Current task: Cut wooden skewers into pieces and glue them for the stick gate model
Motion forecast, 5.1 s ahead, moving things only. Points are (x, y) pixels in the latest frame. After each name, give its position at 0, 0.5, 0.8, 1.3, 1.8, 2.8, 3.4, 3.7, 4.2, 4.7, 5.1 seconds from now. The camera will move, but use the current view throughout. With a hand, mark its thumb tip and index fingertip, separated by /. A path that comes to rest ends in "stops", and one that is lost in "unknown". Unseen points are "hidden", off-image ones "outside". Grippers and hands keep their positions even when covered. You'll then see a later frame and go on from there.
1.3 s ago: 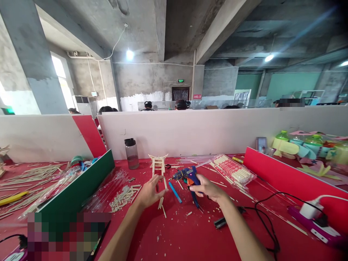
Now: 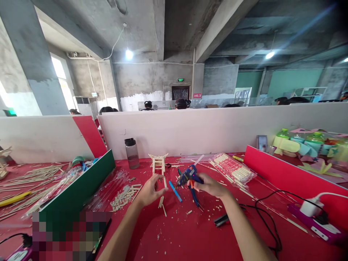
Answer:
blue hot glue gun: (189, 174) (198, 173) (200, 176) (201, 177) stops
small panel of glued stick pieces: (165, 183) (166, 184) (166, 184) (169, 184) (174, 185) (173, 186) (155, 194) (154, 196) (154, 196) (150, 195) (155, 194)
left hand: (166, 187)/(165, 179) (167, 191)/(167, 181) (167, 189)/(166, 180) (171, 190)/(169, 178) (176, 193)/(174, 179) (176, 193)/(174, 181) (154, 200)/(156, 190) (152, 203)/(155, 189) (153, 203)/(156, 192) (149, 200)/(151, 190) (157, 203)/(162, 190)
right hand: (193, 183)/(191, 186) (198, 173)/(201, 181) (199, 177)/(204, 185) (186, 174)/(188, 176) (175, 184)/(173, 185) (175, 184)/(172, 185) (180, 177)/(177, 178) (180, 177)/(178, 177) (180, 177)/(179, 178) (179, 179)/(177, 181) (175, 183)/(173, 186)

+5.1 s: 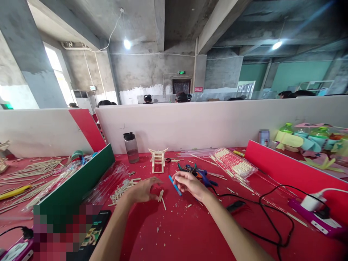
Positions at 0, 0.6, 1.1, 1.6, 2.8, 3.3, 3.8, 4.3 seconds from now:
small panel of glued stick pieces: (155, 189) (164, 187) (169, 183) stops
left hand: (156, 198)/(162, 185) (163, 194)/(168, 181) (170, 183)/(171, 173) (169, 178)/(167, 175) (171, 189)/(173, 173) (171, 190)/(173, 175) stops
right hand: (174, 178)/(173, 181) (166, 189)/(166, 188) (167, 186)/(168, 186) (167, 185)/(169, 183) (170, 181)/(171, 179) (170, 181)/(171, 182) stops

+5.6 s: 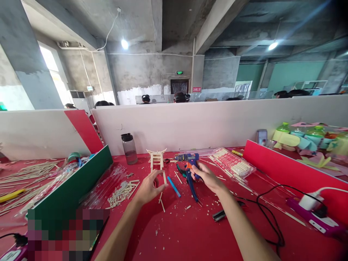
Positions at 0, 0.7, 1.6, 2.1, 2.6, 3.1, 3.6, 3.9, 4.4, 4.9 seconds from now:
blue hot glue gun: (190, 159) (186, 171) (184, 172) stops
right hand: (192, 166)/(192, 168) (182, 174)/(185, 180) (181, 175)/(185, 182) (181, 174)/(184, 181) stops

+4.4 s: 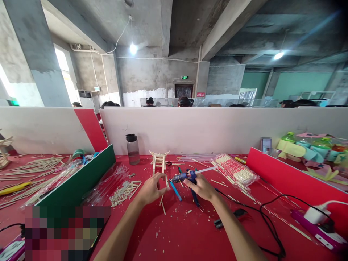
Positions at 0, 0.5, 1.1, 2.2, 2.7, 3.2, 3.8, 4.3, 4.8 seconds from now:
blue hot glue gun: (188, 175) (187, 176) (187, 176) (186, 176) (188, 174) (189, 172) (197, 172) (200, 176) (200, 176)
small panel of glued stick pieces: (167, 182) (167, 182) (167, 183) (168, 184) (168, 184) (167, 182) (167, 185) (152, 184) (156, 188)
left hand: (168, 188)/(167, 179) (168, 188)/(167, 179) (168, 188)/(167, 179) (169, 189)/(168, 179) (169, 190)/(168, 180) (168, 187)/(166, 178) (168, 192)/(168, 181) (153, 188)/(153, 180) (157, 194)/(158, 184)
right hand: (184, 179)/(186, 184) (183, 179)/(184, 184) (183, 181)/(185, 186) (184, 179)/(185, 184) (185, 178)/(189, 186) (188, 185)/(191, 182) (199, 180)/(201, 178) (201, 183)/(204, 180) (199, 174)/(201, 172)

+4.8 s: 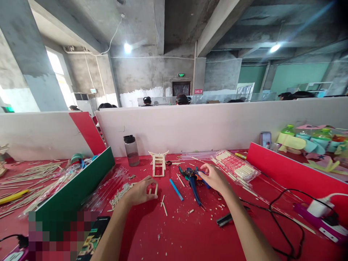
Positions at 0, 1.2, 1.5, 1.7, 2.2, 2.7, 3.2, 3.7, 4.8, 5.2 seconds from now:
small panel of glued stick pieces: (156, 190) (171, 187) (170, 188) (170, 187) (170, 187) (165, 186) (154, 193) hidden (162, 182) (171, 183)
left hand: (157, 196)/(158, 185) (172, 197)/(172, 177) (169, 197)/(173, 177) (169, 197)/(174, 176) (169, 196)/(173, 175) (164, 192)/(167, 176) (153, 199)/(158, 183) (161, 209)/(168, 193) (162, 187)/(164, 175) (171, 191)/(172, 177)
right hand: (200, 172)/(201, 171) (171, 186)/(171, 186) (171, 187)/(170, 187) (170, 187)/(170, 187) (171, 187)/(170, 187) (173, 181)/(173, 181) (175, 180)/(173, 180) (174, 182)/(171, 184) (171, 190)/(170, 192) (171, 184)/(171, 186)

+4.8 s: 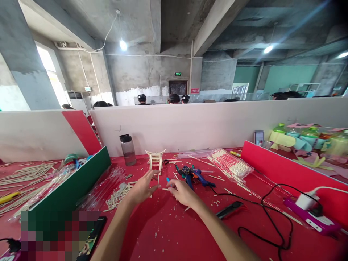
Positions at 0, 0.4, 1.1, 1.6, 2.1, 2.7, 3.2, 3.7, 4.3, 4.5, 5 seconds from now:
blue hot glue gun: (197, 173) (197, 173) (197, 173) (197, 173) (197, 173) (197, 173) (197, 173) (197, 173) (197, 173) (196, 164) (188, 162)
small panel of glued stick pieces: (159, 180) (168, 181) (170, 182) (170, 183) (171, 185) (170, 185) (169, 185) (167, 185) (166, 183) (165, 181) (163, 178)
left hand: (159, 185)/(160, 174) (168, 189)/(169, 175) (170, 190)/(171, 175) (171, 191)/(171, 176) (172, 194)/(173, 176) (172, 194)/(172, 177) (171, 194)/(171, 178) (169, 193)/(169, 178) (166, 190)/(167, 177) (166, 189)/(166, 175) (164, 184)/(162, 171)
right hand: (168, 188)/(167, 190) (167, 182)/(167, 184) (168, 183)/(168, 186) (168, 182)/(169, 186) (170, 181)/(169, 184) (169, 183)/(170, 186) (170, 181)/(170, 184) (194, 169)/(196, 171) (196, 175)/(200, 179) (197, 167)/(198, 173) (189, 172)/(189, 171)

